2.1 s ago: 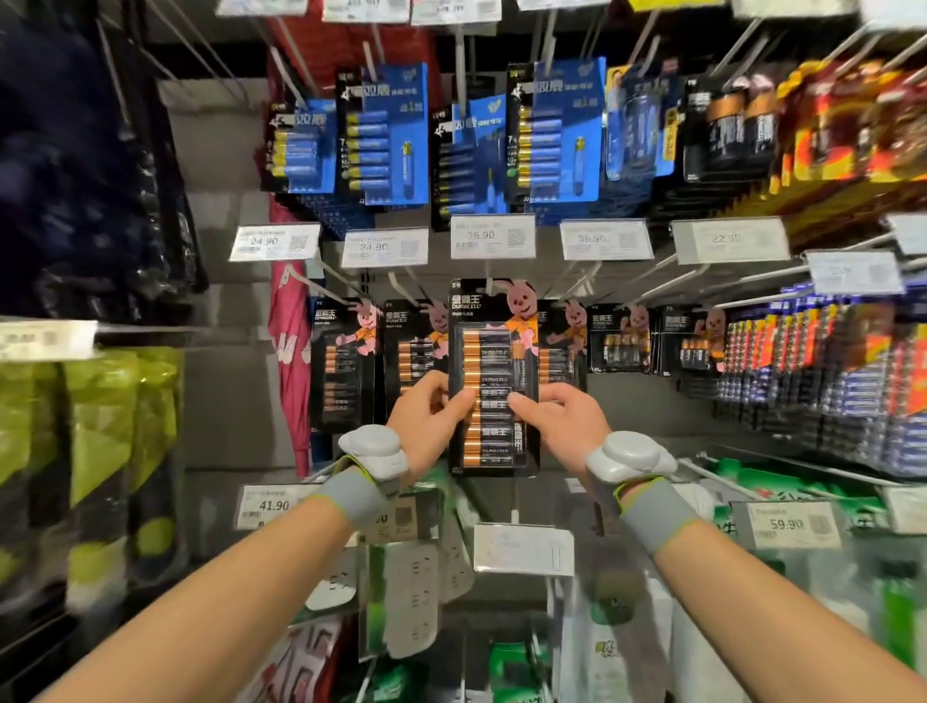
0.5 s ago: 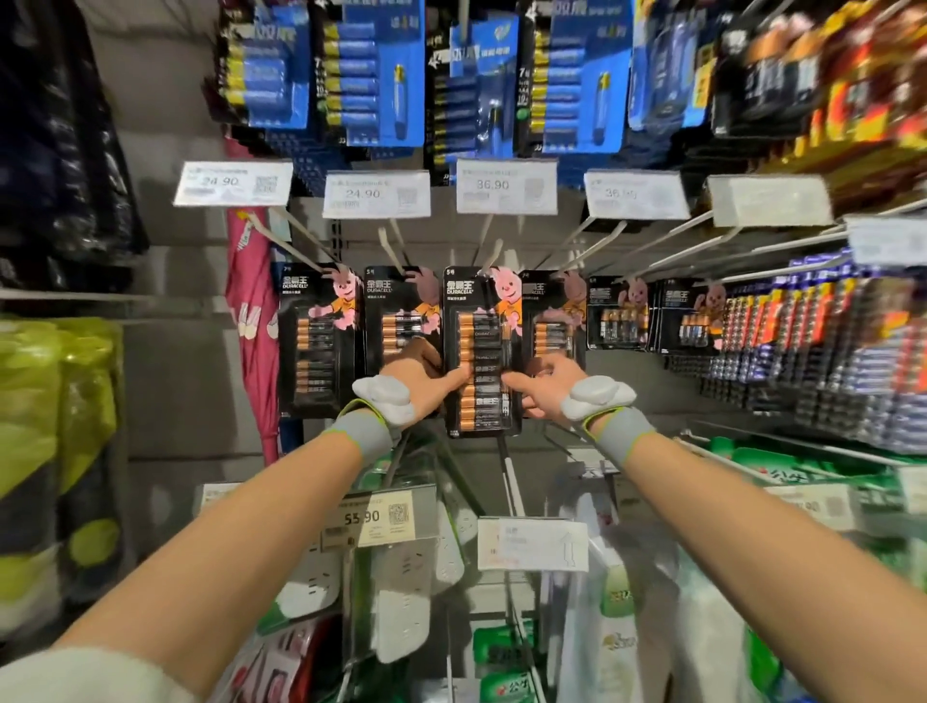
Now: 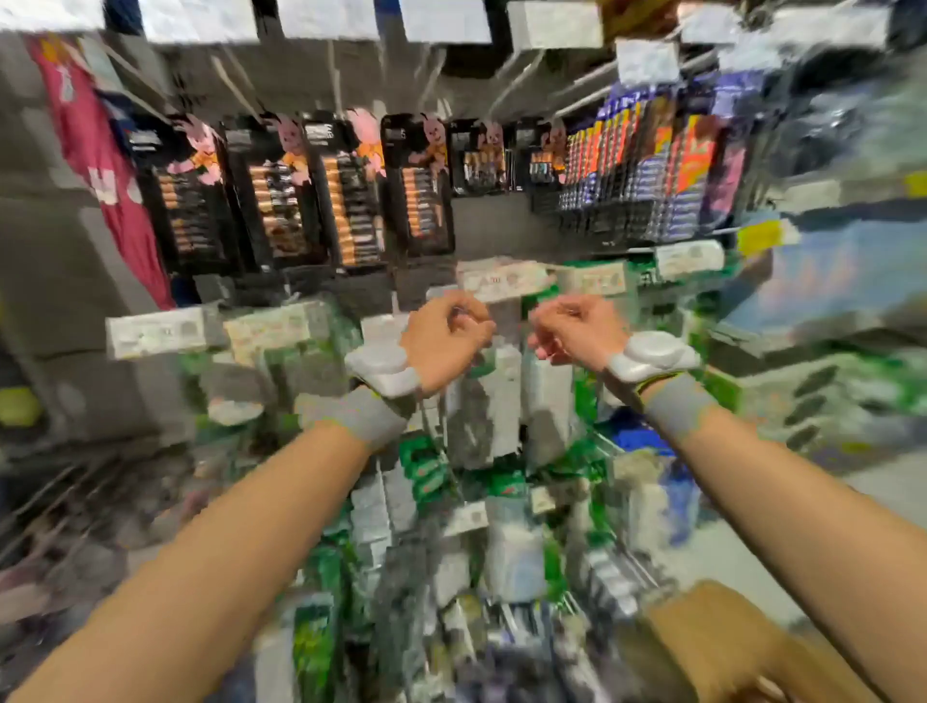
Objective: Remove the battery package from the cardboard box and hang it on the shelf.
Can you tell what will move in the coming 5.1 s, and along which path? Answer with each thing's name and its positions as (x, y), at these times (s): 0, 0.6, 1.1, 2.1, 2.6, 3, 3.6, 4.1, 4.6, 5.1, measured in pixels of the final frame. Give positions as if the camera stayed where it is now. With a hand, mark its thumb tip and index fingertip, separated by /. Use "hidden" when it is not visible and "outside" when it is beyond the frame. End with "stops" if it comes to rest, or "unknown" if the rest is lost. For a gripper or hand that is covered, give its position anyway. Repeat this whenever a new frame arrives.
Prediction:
black Duracell battery pack with pink bunny: hidden hidden outside outside outside outside outside outside outside (778, 684)
small black Duracell four-battery pack: hidden hidden hidden hidden hidden hidden outside outside outside (724, 683)
left hand: (481, 329)/(483, 328) outside outside outside outside outside outside outside (822, 702)/outside outside/(728, 693)
right hand: (536, 324)/(537, 325) outside outside outside outside outside outside outside outside outside/(816, 698)

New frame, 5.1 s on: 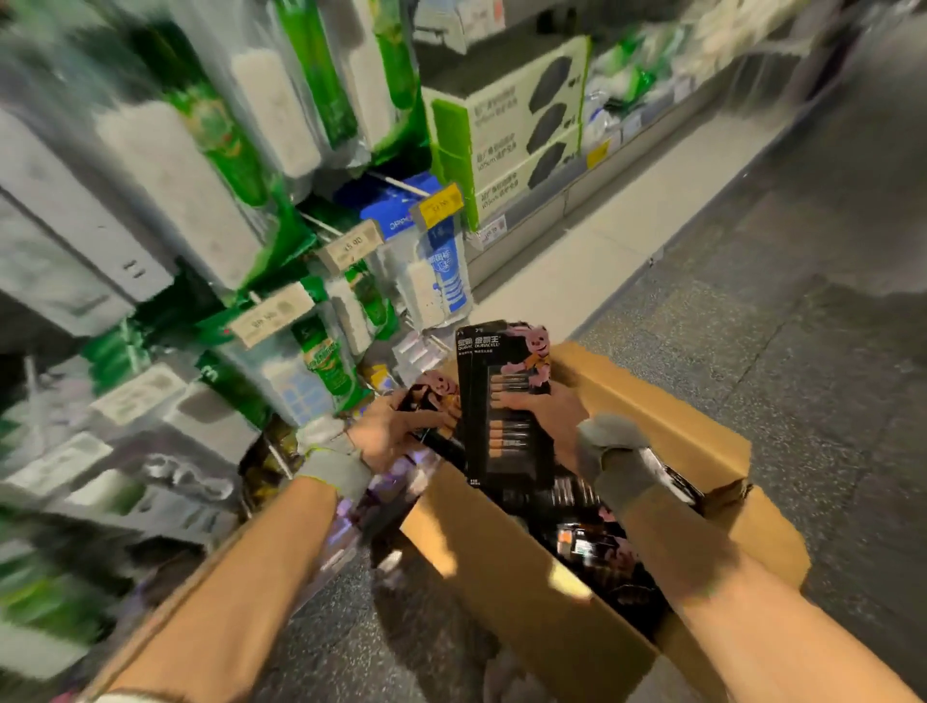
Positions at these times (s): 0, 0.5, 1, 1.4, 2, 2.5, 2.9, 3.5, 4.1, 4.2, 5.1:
black Duracell battery pack with pink bunny: (507, 406) (187, 554) outside outside hidden hidden hidden hidden hidden hidden hidden
black Duracell battery pack with pink bunny: (466, 394) (53, 586) outside hidden hidden hidden hidden hidden hidden hidden hidden
small black Duracell four-battery pack: (435, 410) (132, 576) outside hidden hidden hidden hidden hidden hidden hidden hidden
left hand: (438, 432)/(440, 416) (76, 543)/(132, 532) outside unknown
right hand: (491, 401)/(499, 389) (122, 553)/(215, 471) outside unknown

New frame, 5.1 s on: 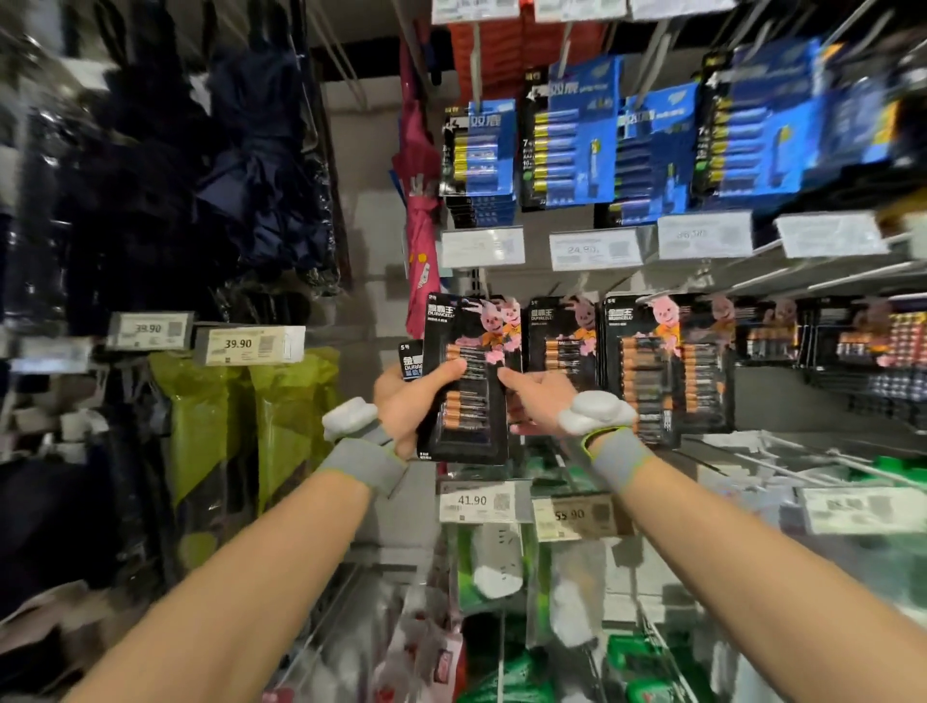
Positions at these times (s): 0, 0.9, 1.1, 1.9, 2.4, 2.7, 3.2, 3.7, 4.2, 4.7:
black Duracell battery pack with pink bunny: (463, 380) (523, 390) (506, 377) (496, 364) (492, 362) stops
small black Duracell four-battery pack: (411, 362) (437, 394) (421, 385) (411, 383) (419, 376) (431, 369) (443, 365) (533, 382) (851, 454) outside
left hand: (466, 368)/(452, 363) (459, 379)/(447, 368) (444, 370)/(432, 358) (425, 372)/(411, 361) (431, 367)/(419, 358) (443, 360)/(433, 350) (458, 356)/(446, 346) (539, 366)/(532, 359) (817, 431)/(795, 441) outside/(920, 476)
right hand: (495, 372)/(505, 397) (529, 386)/(540, 388) (514, 376)/(526, 372) (499, 363)/(519, 363) (498, 361)/(518, 366) (490, 366)/(513, 370) (494, 371)/(520, 371) (571, 382)/(579, 402) (824, 462)/(821, 464) outside

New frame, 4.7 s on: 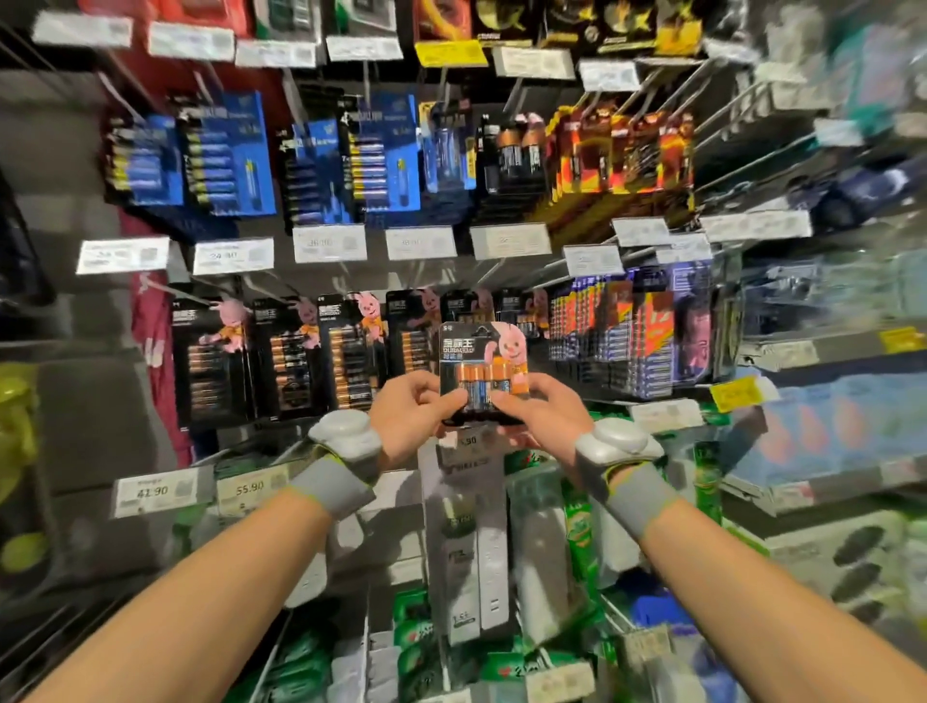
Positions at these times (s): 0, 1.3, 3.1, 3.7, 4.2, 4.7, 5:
small black Duracell four-battery pack: (484, 371) (504, 296) (473, 318) (466, 319) hidden hidden hidden
left hand: (462, 392)/(438, 409) (489, 303)/(475, 308) (477, 362)/(447, 334) (489, 352)/(492, 353) outside outside outside
right hand: (486, 396)/(501, 385) (512, 304)/(523, 295) (479, 332)/(492, 340) (536, 369)/(534, 370) outside outside outside

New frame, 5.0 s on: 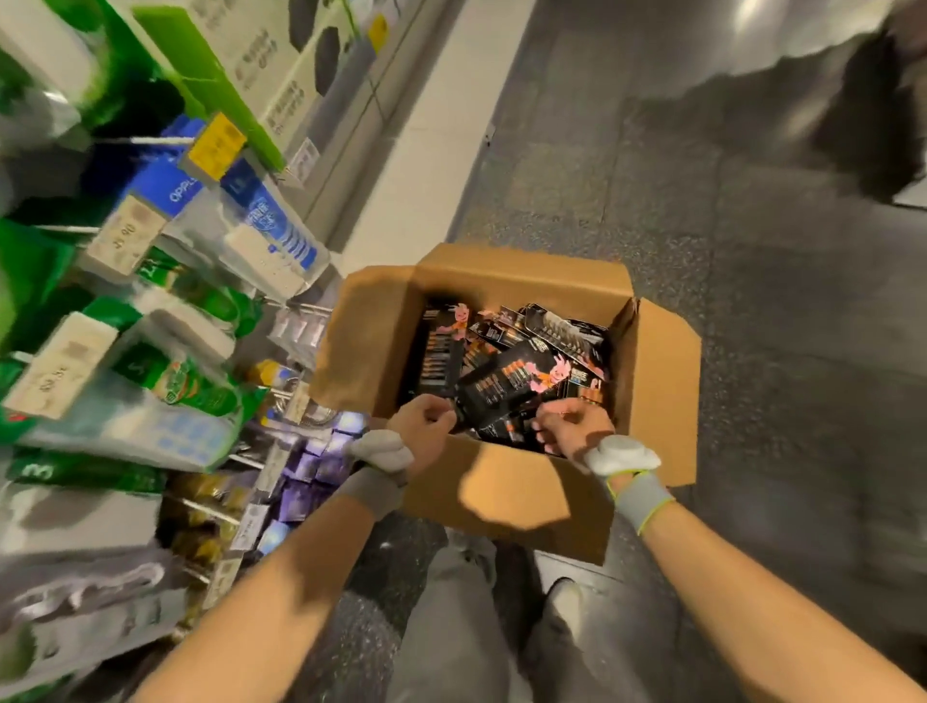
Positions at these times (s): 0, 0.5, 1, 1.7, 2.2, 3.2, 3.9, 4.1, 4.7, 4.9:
black Duracell battery pack with pink bunny: (440, 352) (440, 352) (439, 342) (448, 344) (446, 365) (449, 339) (427, 332) (411, 331) (216, 393) (73, 506)
black Duracell battery pack with pink bunny: (510, 383) (510, 383) (504, 378) (501, 377) (500, 379) (476, 342) (457, 335) (443, 333) (259, 385) (124, 491)
black Duracell battery pack with pink bunny: (565, 336) (565, 336) (565, 336) (565, 336) (565, 336) (565, 336) (557, 342) (534, 342) (336, 356) (216, 443)
left hand: (450, 411)/(450, 406) (447, 383)/(435, 372) (449, 365)/(432, 355) (457, 372)/(427, 344) (432, 388)/(435, 369) (479, 354)/(471, 345) (460, 340)/(449, 332) (447, 339)/(433, 333) (267, 399)/(261, 395) (136, 503)/(127, 492)
right hand: (541, 419)/(538, 419) (523, 400)/(532, 401) (508, 386)/(531, 391) (523, 368)/(524, 374) (527, 367)/(521, 375) (557, 340)/(542, 355) (550, 359)/(558, 350) (533, 363)/(529, 356) (361, 351)/(354, 356) (243, 437)/(259, 440)

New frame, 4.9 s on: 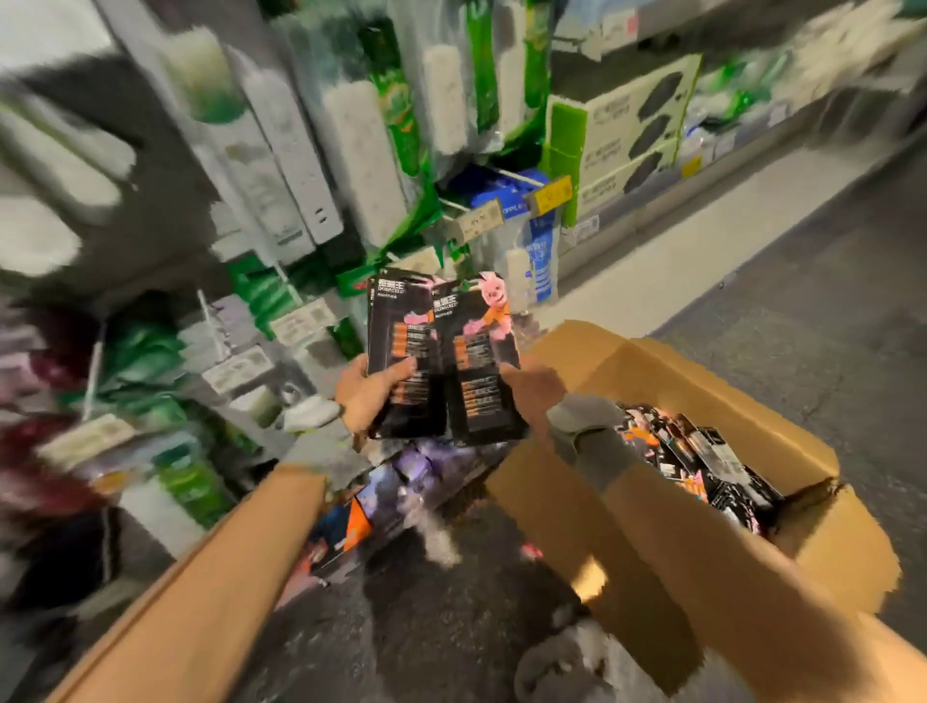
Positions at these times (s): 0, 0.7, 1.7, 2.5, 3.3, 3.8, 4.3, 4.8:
black Duracell battery pack with pink bunny: (371, 348) outside hidden hidden hidden hidden outside hidden
black Duracell battery pack with pink bunny: (407, 355) outside hidden hidden outside outside outside outside
black Duracell battery pack with pink bunny: (479, 358) outside hidden outside outside hidden hidden hidden
left hand: (414, 364)/(404, 358) outside unknown
right hand: (497, 363)/(494, 375) outside outside outside outside unknown

